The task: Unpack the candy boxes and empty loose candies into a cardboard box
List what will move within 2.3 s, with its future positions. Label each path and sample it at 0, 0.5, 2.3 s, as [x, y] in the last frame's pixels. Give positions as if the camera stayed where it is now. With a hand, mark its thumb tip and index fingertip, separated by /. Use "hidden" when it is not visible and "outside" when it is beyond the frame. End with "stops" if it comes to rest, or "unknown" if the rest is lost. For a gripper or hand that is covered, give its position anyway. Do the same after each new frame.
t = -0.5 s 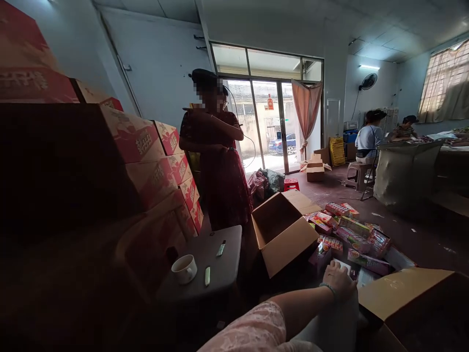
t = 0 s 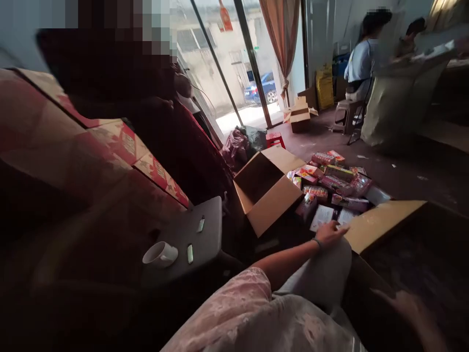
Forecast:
green and pink candy box: [322, 217] [322, 217] [417, 255]
cardboard box of loose candies: [432, 280] outside [422, 297]

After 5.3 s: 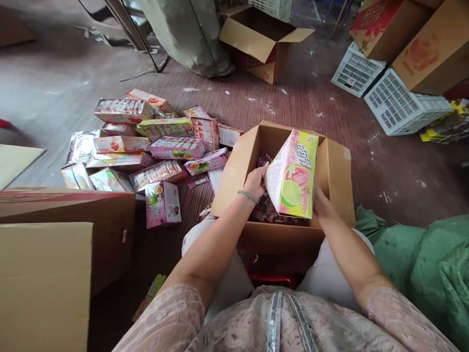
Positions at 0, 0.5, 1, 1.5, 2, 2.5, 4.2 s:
green and pink candy box: [292, 174] [318, 168] [294, 161] [281, 167] [284, 162] [288, 162] [283, 166]
left hand: [271, 163]/[268, 167] [280, 166]/[276, 157] [272, 165]/[269, 158] [267, 158]/[261, 160] [265, 167]/[264, 163] [258, 155]/[259, 154] [246, 147]/[255, 146]

